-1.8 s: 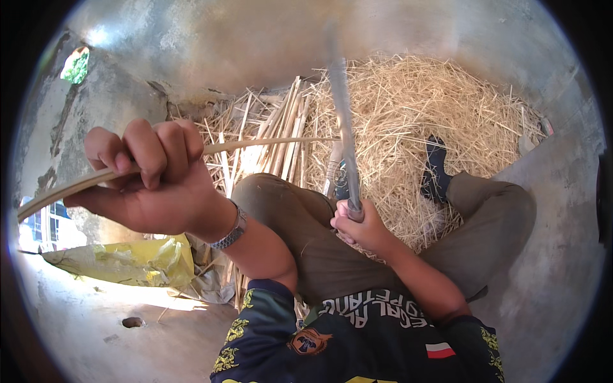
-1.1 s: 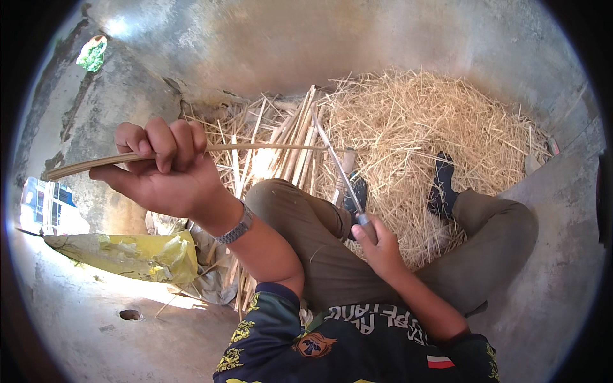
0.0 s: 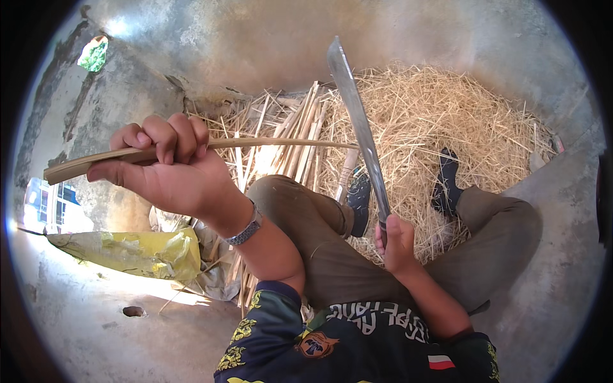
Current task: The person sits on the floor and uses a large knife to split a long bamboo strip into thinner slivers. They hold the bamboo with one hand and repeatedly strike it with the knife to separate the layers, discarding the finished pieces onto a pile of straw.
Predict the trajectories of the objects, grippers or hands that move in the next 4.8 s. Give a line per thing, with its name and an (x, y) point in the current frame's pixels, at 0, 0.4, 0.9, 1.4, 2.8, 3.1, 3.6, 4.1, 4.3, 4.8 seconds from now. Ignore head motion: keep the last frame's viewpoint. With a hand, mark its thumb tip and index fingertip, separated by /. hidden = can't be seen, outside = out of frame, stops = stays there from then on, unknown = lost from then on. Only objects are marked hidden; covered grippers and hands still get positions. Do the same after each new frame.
long bamboo strip: (217, 143) (213, 146) (210, 143) (204, 144) (211, 142) (215, 139) (210, 140) (218, 116) (236, 119) (235, 123)
large steel knife: (365, 144) (336, 161) (337, 176) (339, 157) (336, 157) (334, 170) (352, 167) (343, 165) (363, 140) (355, 150)
left hand: (89, 191)/(141, 143) (90, 185)/(141, 140) (90, 180)/(139, 138) (92, 176)/(138, 138) (112, 141)/(130, 120) (113, 142)/(133, 117) (112, 146)/(131, 121) (146, 115)/(168, 88) (151, 112)/(171, 85) (144, 117)/(170, 88)
right hand: (388, 214)/(378, 240) (376, 214)/(377, 239) (377, 213)/(369, 242) (374, 219)/(373, 239) (368, 222)/(371, 240) (363, 223)/(369, 240) (374, 212)/(377, 236) (377, 214)/(375, 234) (383, 218)/(381, 231) (375, 217)/(375, 230)

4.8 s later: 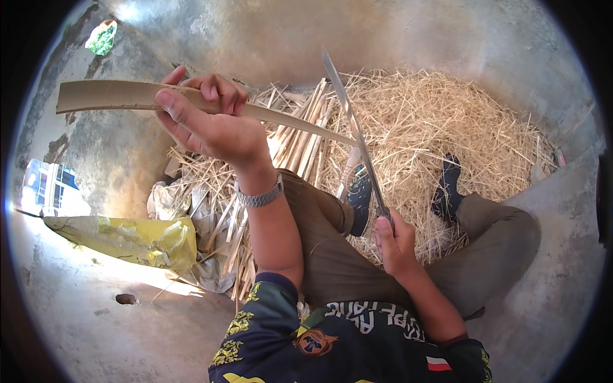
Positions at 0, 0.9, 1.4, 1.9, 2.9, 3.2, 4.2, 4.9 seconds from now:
long bamboo strip: (247, 111) (246, 111) (247, 116) (244, 116) (264, 115) (264, 115) (273, 116) (258, 117)
large steel knife: (362, 148) (362, 152) (363, 154) (344, 158) (346, 171) (353, 174) (350, 169) (345, 159)
left hand: (154, 98)/(182, 70) (154, 100)/(183, 73) (133, 114)/(191, 92) (132, 107)/(190, 98) (142, 104)/(209, 110) (138, 106)/(203, 102) (124, 136)/(195, 110) (129, 128)/(191, 110)
right hand: (378, 217)/(377, 230) (378, 220)/(377, 230) (375, 219)/(373, 235) (367, 223)/(370, 240) (364, 222)/(369, 230) (370, 216)/(373, 228) (366, 222)/(371, 233) (367, 227)/(369, 242)

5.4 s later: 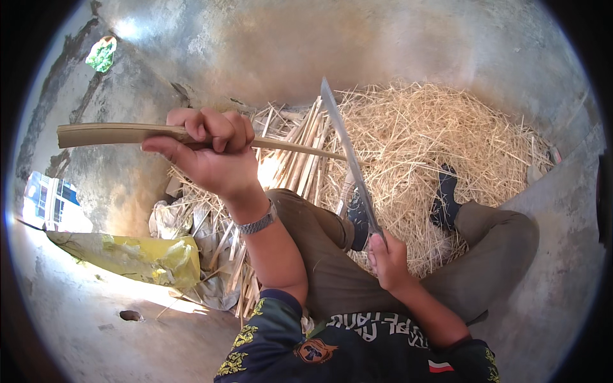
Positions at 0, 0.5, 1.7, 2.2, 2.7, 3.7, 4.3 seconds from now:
long bamboo strip: (257, 142) (259, 142) (241, 140) (240, 137) (240, 139) (236, 139) (230, 141)
large steel knife: (354, 168) (337, 176) (330, 179) (333, 176) stops
left hand: (140, 149)/(198, 133) (142, 153)/(203, 131) (138, 152)/(183, 131) (141, 152)/(188, 125) (149, 152)/(186, 121) (154, 142)/(180, 114) (140, 152)/(180, 122)
right hand: (373, 237)/(371, 250) (366, 249)/(371, 257) (364, 250)/(372, 257) (366, 252)/(373, 260) (366, 247)/(371, 256) (367, 244)/(373, 253) (367, 251)/(375, 256)

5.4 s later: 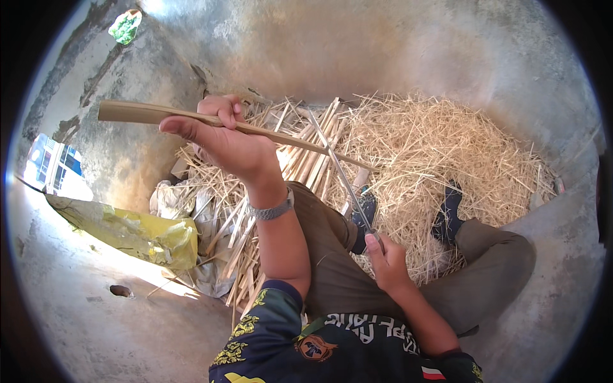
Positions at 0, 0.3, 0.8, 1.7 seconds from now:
left hand: (159, 140)/(218, 118) (162, 133)/(208, 106) (166, 131)/(198, 96) (160, 127)/(170, 101)

